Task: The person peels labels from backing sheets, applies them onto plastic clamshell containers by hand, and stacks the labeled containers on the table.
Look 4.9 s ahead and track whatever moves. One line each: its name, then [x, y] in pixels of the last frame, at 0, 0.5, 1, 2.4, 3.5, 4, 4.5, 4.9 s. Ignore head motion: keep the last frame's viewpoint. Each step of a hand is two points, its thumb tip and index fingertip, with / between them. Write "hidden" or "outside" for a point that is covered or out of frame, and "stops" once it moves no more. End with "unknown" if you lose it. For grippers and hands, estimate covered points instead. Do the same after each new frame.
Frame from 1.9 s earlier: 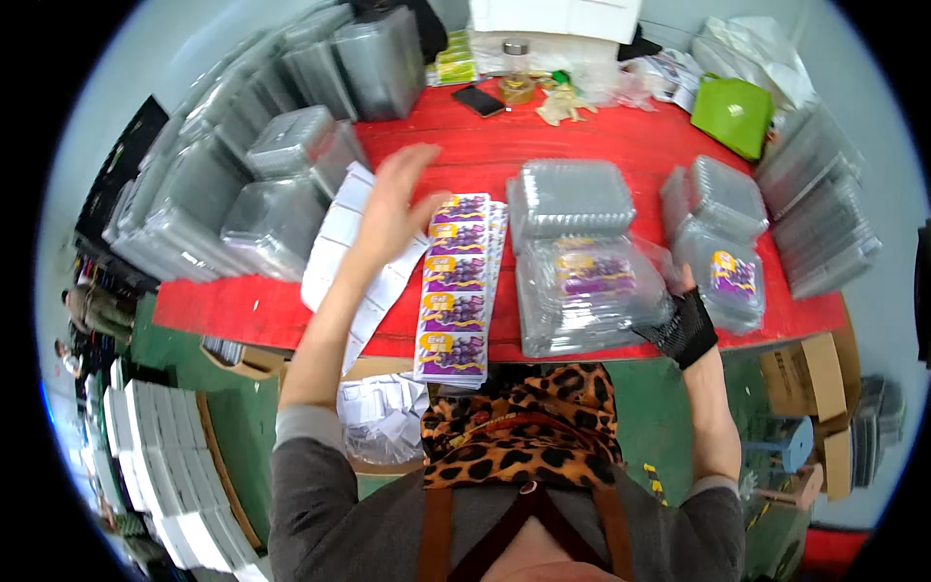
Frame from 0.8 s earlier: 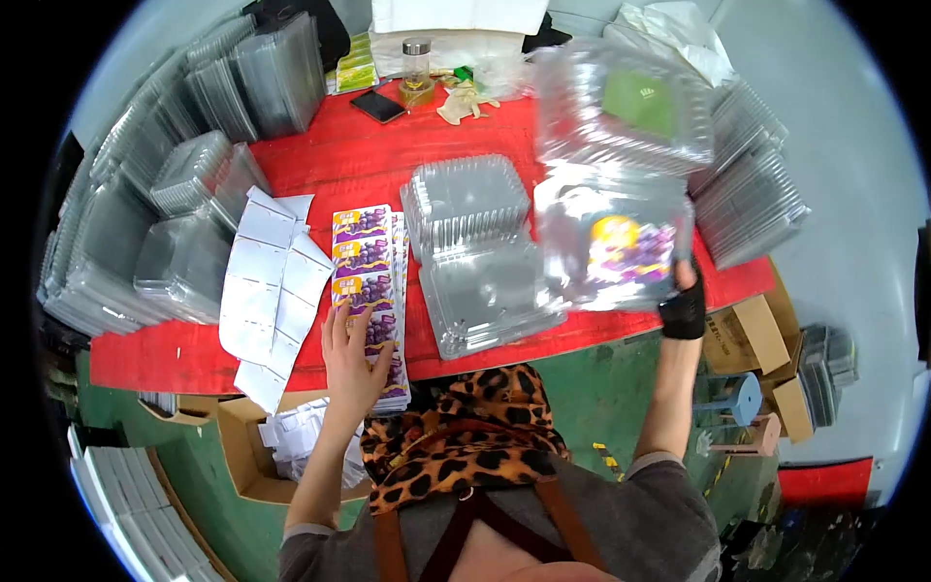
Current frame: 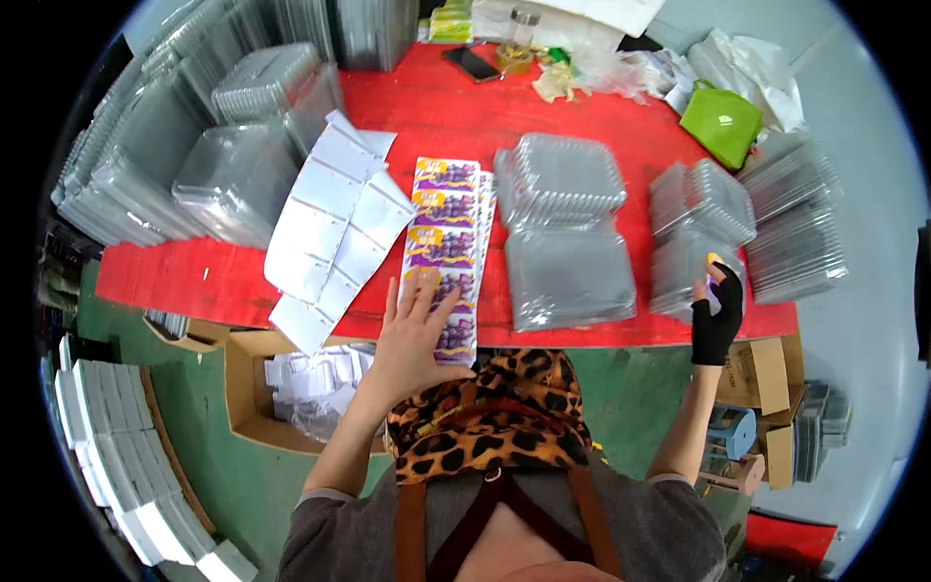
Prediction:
label backing sheet: [441, 250] [439, 239] [413, 252] [447, 281] [447, 275] [444, 267] [444, 280] [451, 279]
purple and yellow grape label: [454, 338] [448, 319] [421, 316] [468, 351] [479, 347] [505, 356] stops
purple and yellow grape label: [444, 288] [440, 281] [411, 264] [461, 317] [464, 316] [468, 304] [474, 324] [477, 321]
purple and yellow grape label: [441, 246] [438, 238] [414, 221] [447, 276] [448, 274] [446, 266] [446, 286] [452, 281]
purple and yellow grape label: [444, 208] [446, 199] [425, 181] [446, 227] [437, 226] [434, 225] [430, 241] [429, 245]
purple and yellow grape label: [447, 175] [447, 161] hidden [443, 187] [432, 185] [429, 189] [422, 203] [417, 207]
left hand: [470, 372]/[455, 290] [444, 348]/[456, 329] [434, 351]/[428, 330] [467, 369]/[465, 371] [487, 391]/[484, 380] [485, 391]/[474, 385] [508, 377]/[503, 389] [500, 373]/[502, 374]
right hand: [700, 283]/[711, 266] [507, 320]/[503, 311] [465, 354]/[458, 342] [497, 372]/[491, 365] [496, 375]/[498, 369] [528, 347]/[529, 344] [522, 357]/[526, 353] [542, 370]/[540, 354]

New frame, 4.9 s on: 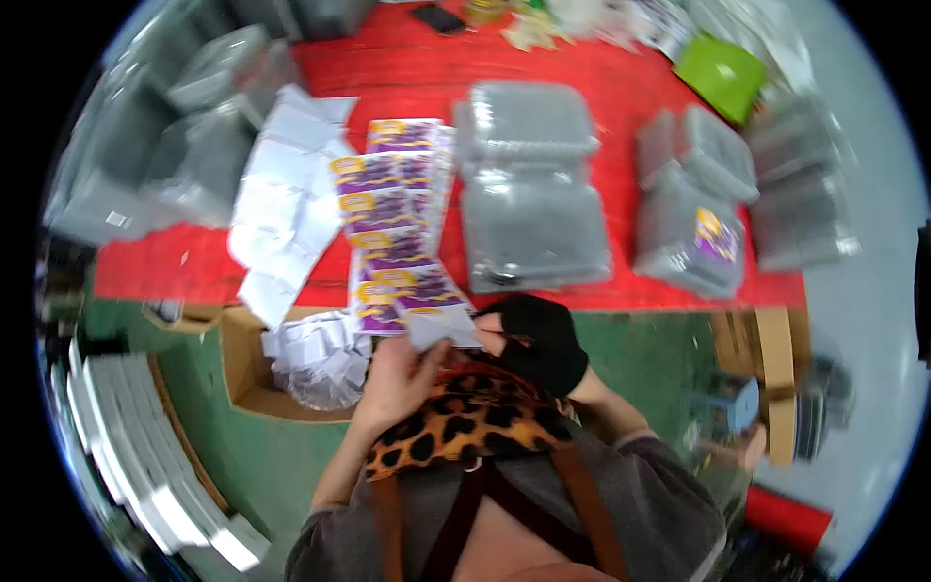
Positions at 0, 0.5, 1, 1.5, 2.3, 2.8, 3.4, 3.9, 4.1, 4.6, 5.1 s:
label backing sheet: [387, 244] [423, 244] [427, 246] [422, 249] [425, 225] [420, 203] [474, 234] [448, 222] [439, 223] [445, 222] [449, 225]
purple and yellow grape label: [448, 326] [564, 215] [547, 226] [544, 243] [551, 231] [551, 231] [551, 231] hidden hidden hidden hidden
purple and yellow grape label: [415, 288] [430, 276] [436, 283] [420, 281] [417, 214] [409, 187] [481, 235] [468, 240] [466, 237] [473, 236] [473, 240]
purple and yellow grape label: [387, 247] [423, 241] [425, 244] [416, 239] hidden hidden [438, 201] [435, 207] [425, 213] [437, 214] [440, 217]
purple and yellow grape label: [375, 210] [415, 206] [417, 208] [421, 196] hidden hidden [413, 191] [403, 204] [392, 209] [405, 206] [407, 208]
purple and yellow grape label: [365, 172] [410, 170] [411, 171] [434, 149] hidden hidden hidden [380, 201] stops
clear plastic clamshell container: [532, 178] [532, 178] [532, 178] [532, 178] [531, 202] [554, 202] [516, 174] stops
left hand: [444, 344]/[449, 344] [422, 332]/[438, 339] [427, 330]/[445, 324] [405, 319]/[405, 306] [415, 267]/[404, 240] [403, 248]/[385, 221] [488, 274]/[492, 243] [498, 270]/[501, 261] [498, 258]/[508, 251] [509, 257]/[498, 258] [510, 260]/[502, 267]
right hand: [483, 343]/[481, 324] [577, 245]/[574, 233] [554, 254]/[543, 238] [522, 295]/[524, 255] [608, 273]/[604, 273] [636, 255]/[619, 251] [584, 259]/[588, 238] [510, 271]/[491, 235] [509, 255]/[491, 231] [512, 253]/[501, 232] [512, 251]/[508, 233]

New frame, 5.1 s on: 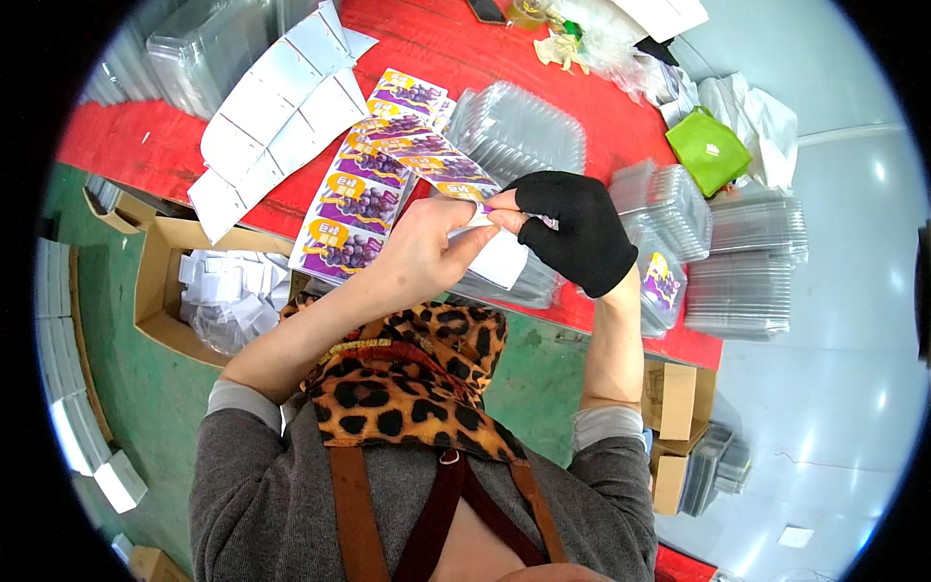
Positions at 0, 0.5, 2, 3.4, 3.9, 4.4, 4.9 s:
label backing sheet: [448, 178] [448, 179] [533, 114] [515, 160] [509, 167] [503, 166] [474, 190]
purple and yellow grape label: [471, 198] [475, 199] [704, 271] [528, 246] [522, 246] [530, 233] hidden
clear plastic clamshell container: [518, 151] [518, 151] [580, 191] [575, 205] [577, 204] [575, 200] [554, 188]
clear plastic clamshell container: hidden hidden [515, 240] [515, 240] [511, 239] [524, 231] [552, 236]
left hand: [494, 231]/[482, 236] [494, 237]/[472, 246] [506, 107]/[517, 117] [491, 131]/[508, 133] [487, 141]/[503, 143] [482, 145]/[498, 146] [439, 178]/[453, 172]
right hand: [503, 221]/[503, 203] [504, 232]/[499, 209] [703, 295]/[704, 264] [566, 293]/[564, 288] [566, 295]/[562, 287] [583, 290]/[570, 278] [600, 287]/[589, 269]

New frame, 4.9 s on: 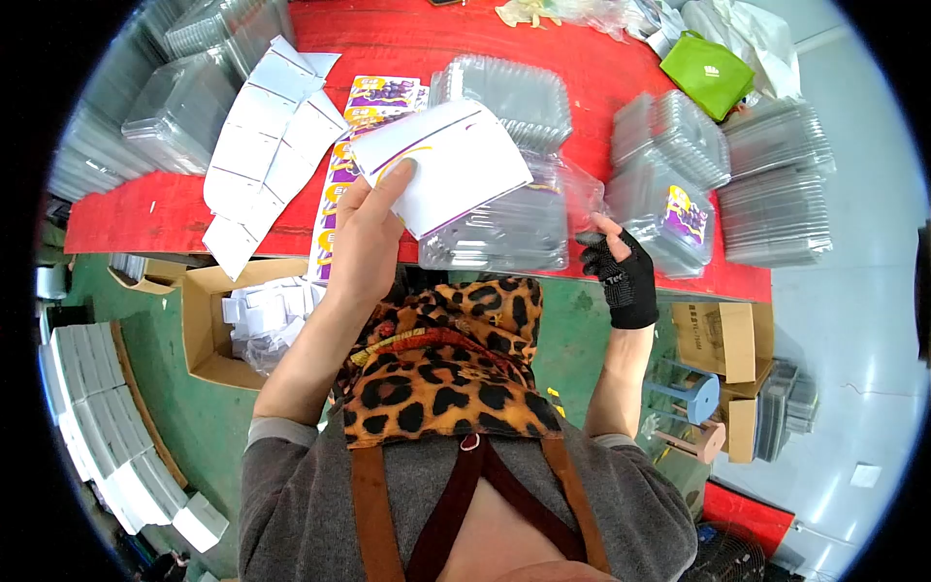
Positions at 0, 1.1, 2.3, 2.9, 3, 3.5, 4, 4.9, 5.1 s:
label backing sheet: [441, 164] [461, 183] [470, 76] [473, 95] [475, 100] [473, 111] [469, 127] [459, 187] [448, 203]
purple and yellow grape label: hidden [462, 167] [509, 225] [501, 204] [503, 203] [503, 208] [524, 186] hidden hidden
clear plastic clamshell container: [521, 140] [521, 140] [547, 129] [554, 131] [558, 131] [555, 141] [554, 145] [516, 129] [516, 129]
clear plastic clamshell container: [535, 189] hidden [554, 166] [561, 168] [564, 168] [562, 175] [561, 173] hidden hidden
clear plastic clamshell container: hidden hidden [492, 204] [492, 204] [492, 204] [492, 204] [523, 196] [562, 199] hidden
left hand: [401, 163]/[418, 154] [472, 197]/[471, 182] [388, 80]/[434, 64] [392, 89]/[437, 75] [393, 95]/[440, 80] [393, 103]/[439, 92] [394, 109]/[432, 99] [412, 183]/[415, 165] [422, 184]/[420, 166]
right hand: [613, 233]/[600, 216] [508, 223]/[509, 175] [526, 256]/[517, 233] [490, 257]/[482, 221] [479, 262]/[468, 220] [576, 252]/[574, 248] [611, 233]/[585, 231] [598, 221]/[598, 186] [512, 241]/[517, 233]

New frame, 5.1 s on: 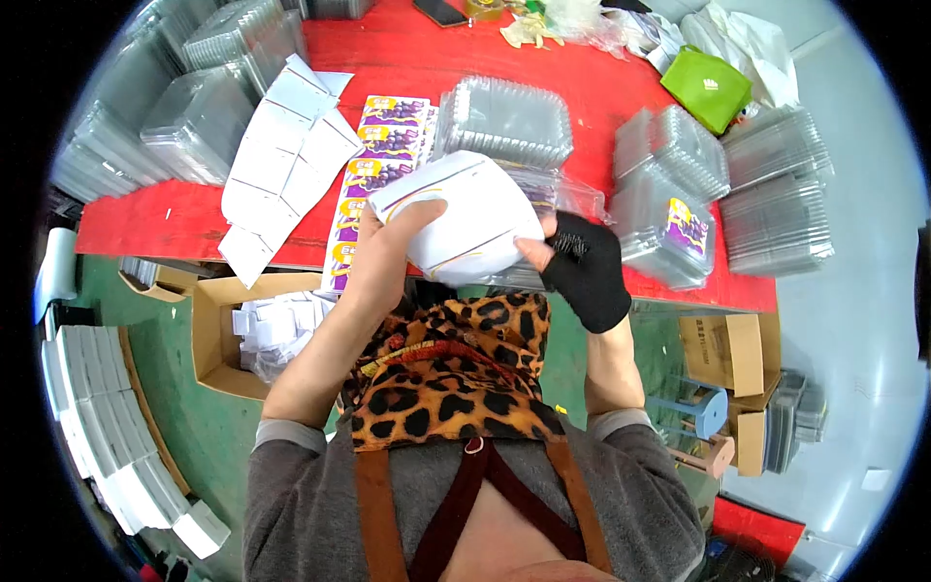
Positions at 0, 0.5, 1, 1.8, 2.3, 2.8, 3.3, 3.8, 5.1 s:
label backing sheet: [458, 215] [448, 189] [448, 226] [459, 117] [452, 120] [459, 121] [464, 131] [464, 135] [470, 226]
purple and yellow grape label: hidden [449, 154] [439, 180] [637, 310] [512, 231] [503, 226] [510, 226] [518, 213] [529, 201]
clear plastic clamshell container: [512, 143] [512, 143] [512, 143] [554, 149] [540, 158] [540, 157] [547, 159] [545, 161] [503, 149]
clear plastic clamshell container: hidden hidden hidden [498, 228] [498, 228] [498, 228] [498, 228] [520, 217] [553, 217]
left hand: [434, 197]/[432, 181] [452, 201]/[443, 183] [455, 212]/[454, 206] [360, 131]/[412, 112] [363, 138]/[387, 133] [368, 139]/[395, 131] [364, 149]/[400, 139] [371, 159]/[405, 150] [432, 220]/[433, 198]
right hand: [518, 250]/[523, 244] [495, 320]/[515, 307] [479, 211]/[464, 181] [664, 327]/[648, 299] [525, 259]/[521, 241] [500, 265]/[492, 236] [578, 265]/[581, 263] [603, 257]/[589, 254] [606, 246]/[604, 240]

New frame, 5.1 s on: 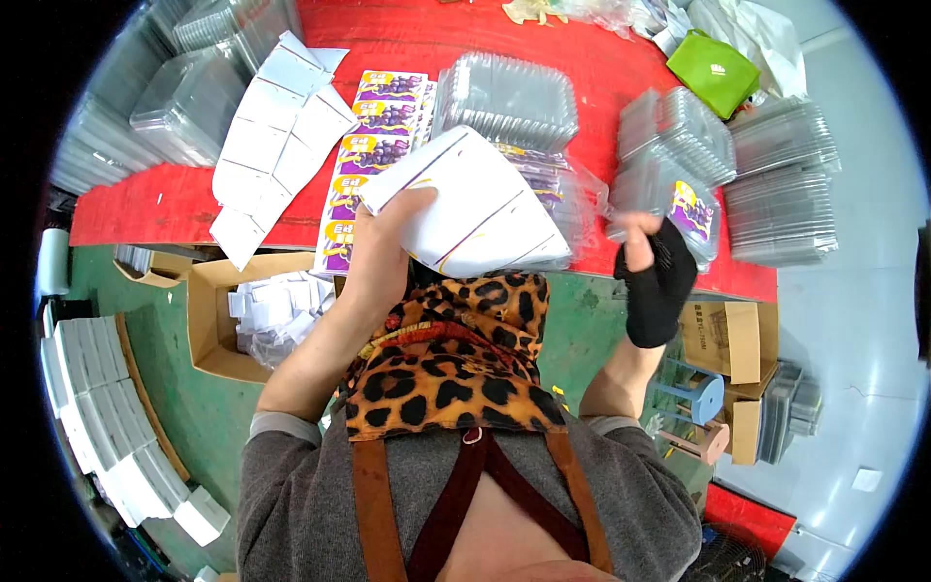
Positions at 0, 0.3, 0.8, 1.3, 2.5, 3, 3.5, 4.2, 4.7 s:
label backing sheet: [468, 204] [450, 221] [445, 209] [459, 224] [513, 228] [510, 143] [544, 168] [535, 179] [533, 173]
purple and yellow grape label: hidden hidden [451, 140] [461, 188] [597, 321] [473, 310] [549, 152] [532, 144] [510, 165]
clear plastic clamshell container: [515, 128] [515, 128] [515, 128] [515, 128] [515, 128] [577, 174] hidden hidden hidden
left hand: [428, 197]/[430, 174] [427, 183]/[428, 168] [449, 208]/[452, 194] [459, 217]/[459, 203] [497, 254]/[480, 202] [425, 127]/[479, 114] [494, 160]/[488, 141] [460, 152]/[462, 133] [445, 135]/[456, 119]
right hand: [613, 228]/[610, 222] [502, 284]/[514, 272] [495, 214]/[501, 186] [502, 197]/[498, 179] [607, 328]/[605, 320] [506, 317]/[495, 310] [566, 178]/[554, 157] [547, 175]/[549, 166] [529, 189]/[530, 171]

